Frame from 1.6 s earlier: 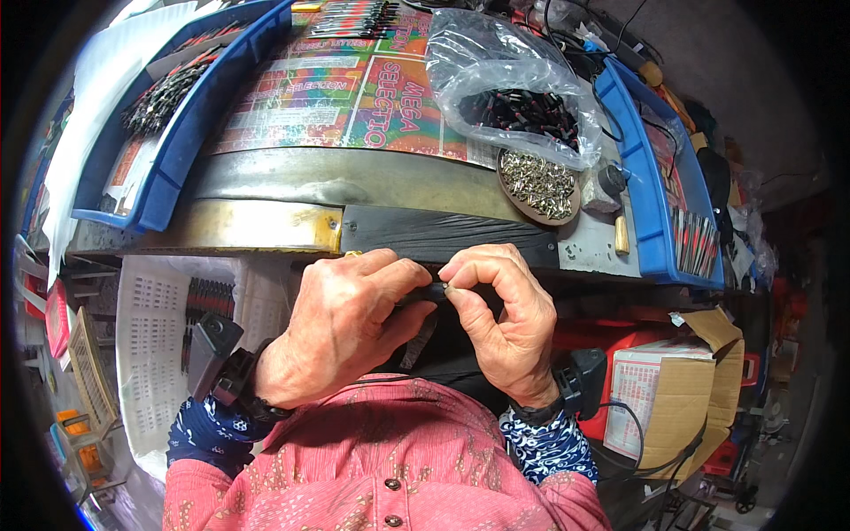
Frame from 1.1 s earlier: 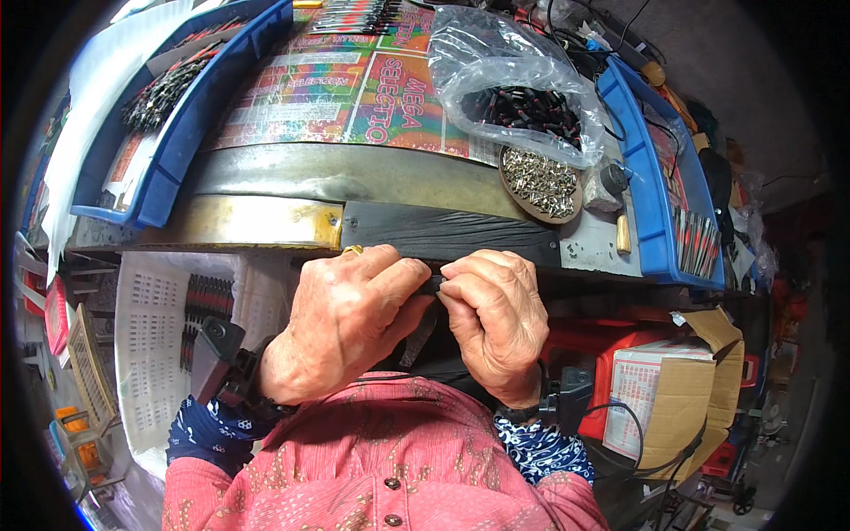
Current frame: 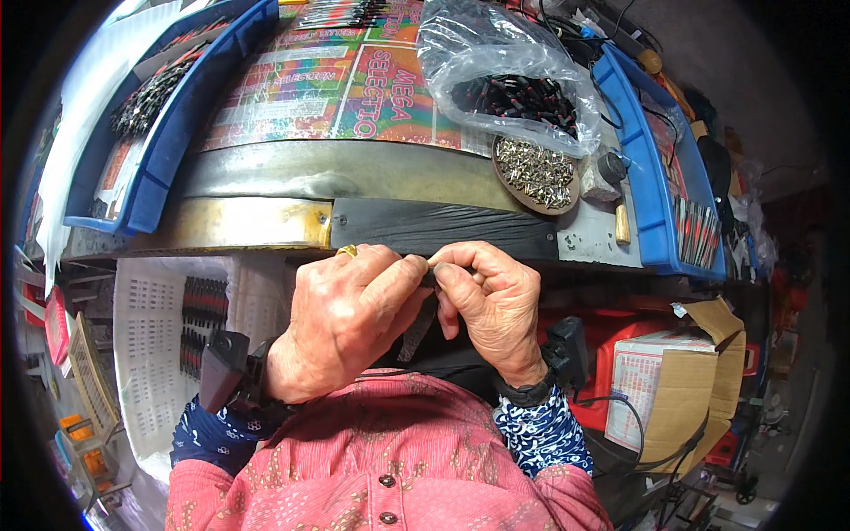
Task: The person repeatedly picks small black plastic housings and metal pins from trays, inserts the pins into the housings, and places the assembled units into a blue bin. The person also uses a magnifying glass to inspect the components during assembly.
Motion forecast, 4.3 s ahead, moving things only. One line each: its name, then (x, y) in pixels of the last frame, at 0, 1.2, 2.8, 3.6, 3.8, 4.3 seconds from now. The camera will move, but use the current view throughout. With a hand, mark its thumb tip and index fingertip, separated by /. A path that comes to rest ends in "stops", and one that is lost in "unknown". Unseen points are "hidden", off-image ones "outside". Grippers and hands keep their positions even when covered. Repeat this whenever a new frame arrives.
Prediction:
red and silver drawing compass with black head: (426, 277) (424, 266) (348, 32) (336, 26) stops
left hand: (416, 293)/(414, 275) (417, 282)/(411, 270) (329, 40)/(339, 33) (320, 30)/(326, 29) (288, 31)/(294, 34) (196, 45)/(196, 50)
right hand: (437, 265)/(426, 265) (441, 249)/(429, 265) (473, 237)/(468, 226) (478, 232)/(474, 220) (478, 223)/(473, 217) (500, 94)/(492, 107)

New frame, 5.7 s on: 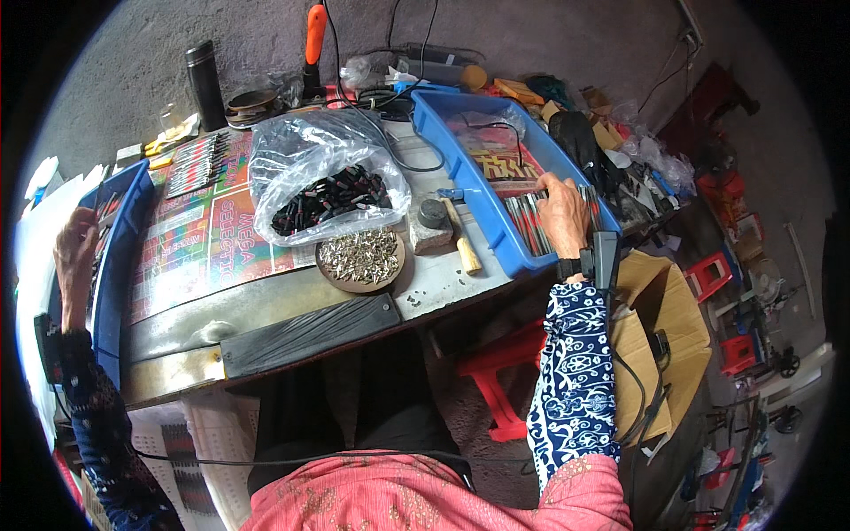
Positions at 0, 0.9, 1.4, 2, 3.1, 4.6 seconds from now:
metal compass leg with red grip: hidden (231, 334) (272, 380) (278, 375) (293, 372) (238, 238)
metal compass leg with red grip: hidden (431, 249) (305, 375) (300, 372) (303, 372) (249, 235)
left hand: (93, 223)/(92, 223) (239, 351)/(227, 339) (279, 392)/(272, 384) (285, 389)/(279, 379) (296, 389)/(285, 382) (230, 257)/(239, 251)
right hand: (546, 199)/(546, 183) (416, 238)/(423, 248) (299, 403)/(281, 351) (295, 407)/(276, 344) (303, 405)/(283, 345) (247, 288)/(237, 218)

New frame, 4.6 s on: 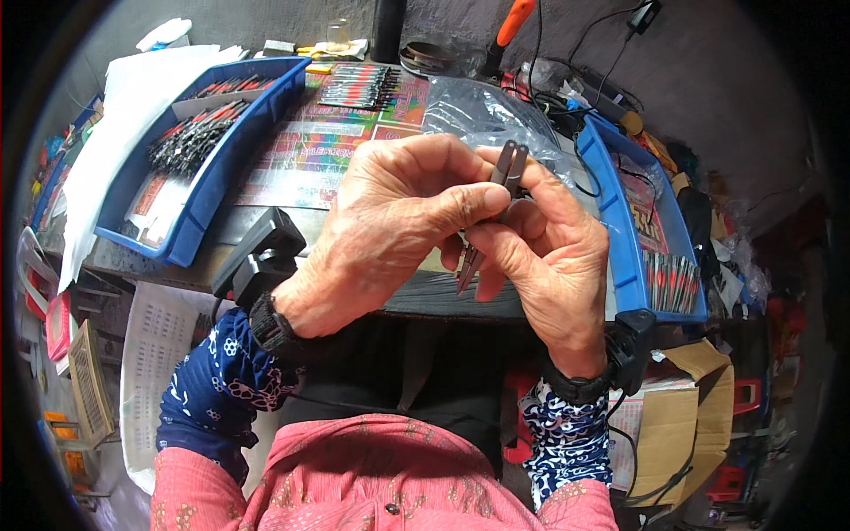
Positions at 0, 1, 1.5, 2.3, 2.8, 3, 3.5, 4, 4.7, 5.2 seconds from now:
metal compass leg with red grip: (497, 179) (491, 202) (456, 327) (423, 283) (411, 273) (413, 277) (426, 319) (420, 336) (428, 347) (424, 362)
metal compass leg with red grip: (511, 183) (504, 206) (463, 336) (426, 289) (415, 278) (417, 282) (429, 325) (423, 342) (429, 354) (427, 366)
black plastic housing with stem: hidden hidden hidden hidden hidden (547, 196) (483, 305) (473, 328) (459, 344) (450, 358)
left hand: (507, 196)/(500, 192) (495, 219)/(491, 215) (456, 339)/(457, 333) (429, 297)/(436, 275) (419, 286)/(420, 265) (421, 293)/(422, 271) (431, 337)/(436, 313) (424, 352)/(434, 329) (423, 363)/(434, 340) (427, 375)/(436, 353)
right hand: (473, 228)/(480, 159) (467, 244)/(475, 182) (473, 328)/(467, 309) (549, 196)/(554, 190) (550, 179)/(551, 177) (550, 203)/(551, 196) (503, 310)/(505, 296) (494, 328)/(496, 317) (482, 334)/(479, 332) (459, 365)/(459, 348)

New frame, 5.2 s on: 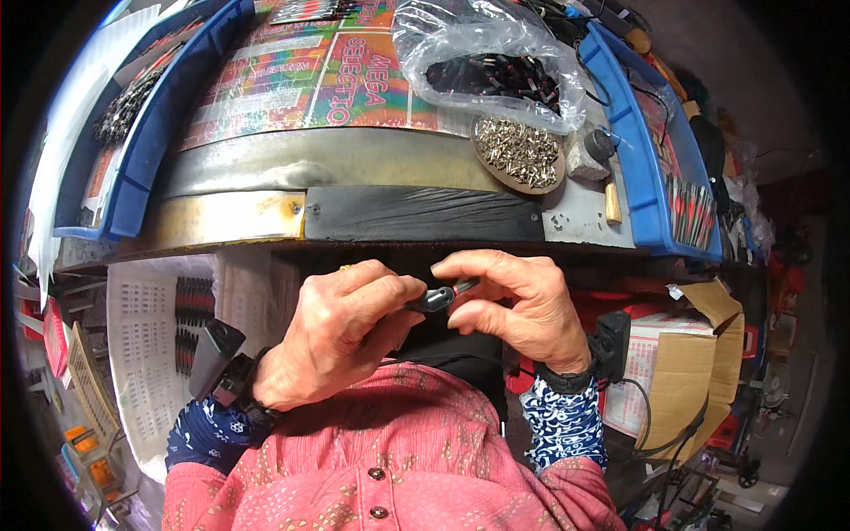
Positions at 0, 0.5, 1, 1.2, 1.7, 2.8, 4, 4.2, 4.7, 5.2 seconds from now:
metal compass leg with red grip: (406, 304) (400, 315) hidden hidden hidden (379, 277) hidden hidden hidden hidden
metal compass leg with red grip: (410, 309) (402, 319) hidden hidden hidden (381, 282) hidden hidden hidden hidden
black plastic housing with stem: (440, 297) (427, 311) (418, 326) (414, 329) (416, 329) (411, 271) (419, 279) (421, 294) (431, 308) (426, 310)
small silver metal pin: hidden hidden hidden hidden hidden hidden (461, 244) (423, 286) (439, 300) (429, 301)
left hand: (413, 319)/(421, 292) (403, 332)/(409, 305) (403, 342)/(403, 317) (399, 347)/(399, 320) (402, 345)/(402, 319) (391, 292)/(391, 262) (400, 299)/(400, 270) (408, 313)/(409, 284) (406, 327)/(415, 296) (413, 328)/(410, 300)
right hand: (451, 305)/(450, 283) (432, 318)/(435, 296) (427, 330)/(426, 311) (423, 336)/(419, 315) (423, 333)/(423, 313) (524, 205)/(534, 182) (471, 248)/(483, 242) (440, 286)/(446, 275) (448, 296)/(456, 287) (445, 301)/(451, 292)

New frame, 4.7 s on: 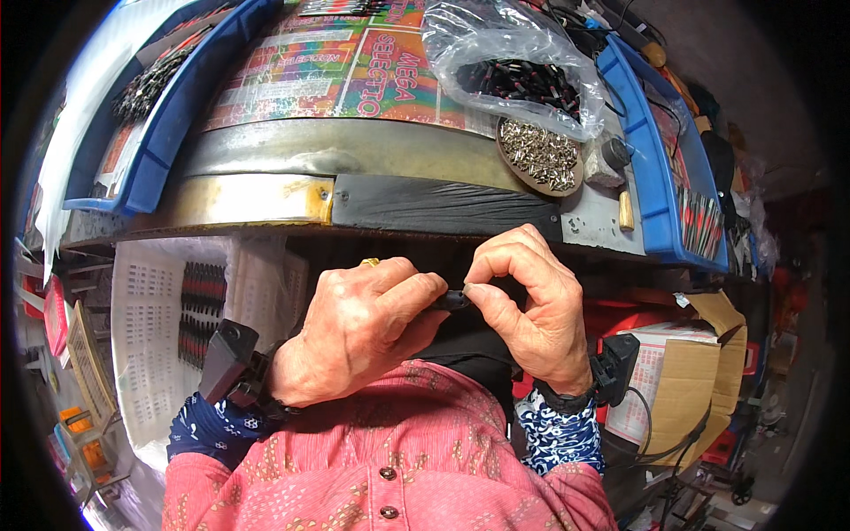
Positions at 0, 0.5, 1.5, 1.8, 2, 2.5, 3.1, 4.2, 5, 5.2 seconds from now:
black plastic housing with stem: (453, 300) (449, 301) (441, 284) (445, 287) (447, 285) (461, 271) (457, 255) (447, 257) (448, 274) (447, 276)
small silver metal pin: hidden hidden hidden hidden hidden hidden hidden (544, 193) (461, 268) (459, 271)
left hand: (426, 318)/(439, 286) (433, 319)/(433, 290) (426, 304)/(429, 273) (426, 303)/(436, 273) (428, 299)/(440, 269) (443, 285)/(457, 256) (437, 270)/(441, 243) (425, 275)/(429, 248) (430, 295)/(434, 264) (430, 299)/(432, 270)
right hand: (472, 288)/(480, 279) (468, 293)/(475, 284) (448, 280)/(441, 277) (449, 274)/(446, 282) (449, 273)/(448, 276) (464, 259)/(462, 263) (543, 208)/(560, 182) (552, 195)/(556, 191) (466, 273)/(475, 265) (463, 279)/(475, 268)

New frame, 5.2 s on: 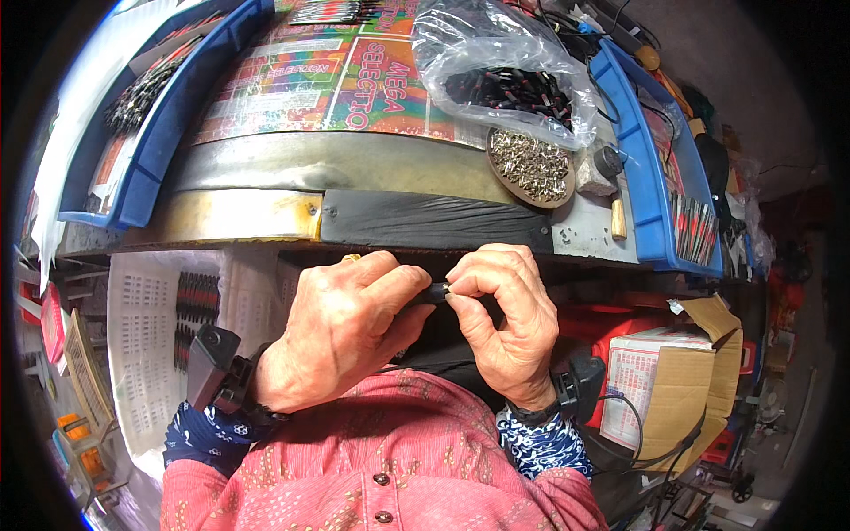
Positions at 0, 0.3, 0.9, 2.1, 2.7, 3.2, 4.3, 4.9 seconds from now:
right hand: (452, 294)/(463, 284) (450, 295)/(460, 292) (443, 296)/(446, 266) (443, 282)/(441, 282) (434, 279)/(441, 282) (431, 280)/(440, 278) (442, 265)/(436, 275) (441, 272)/(436, 274)

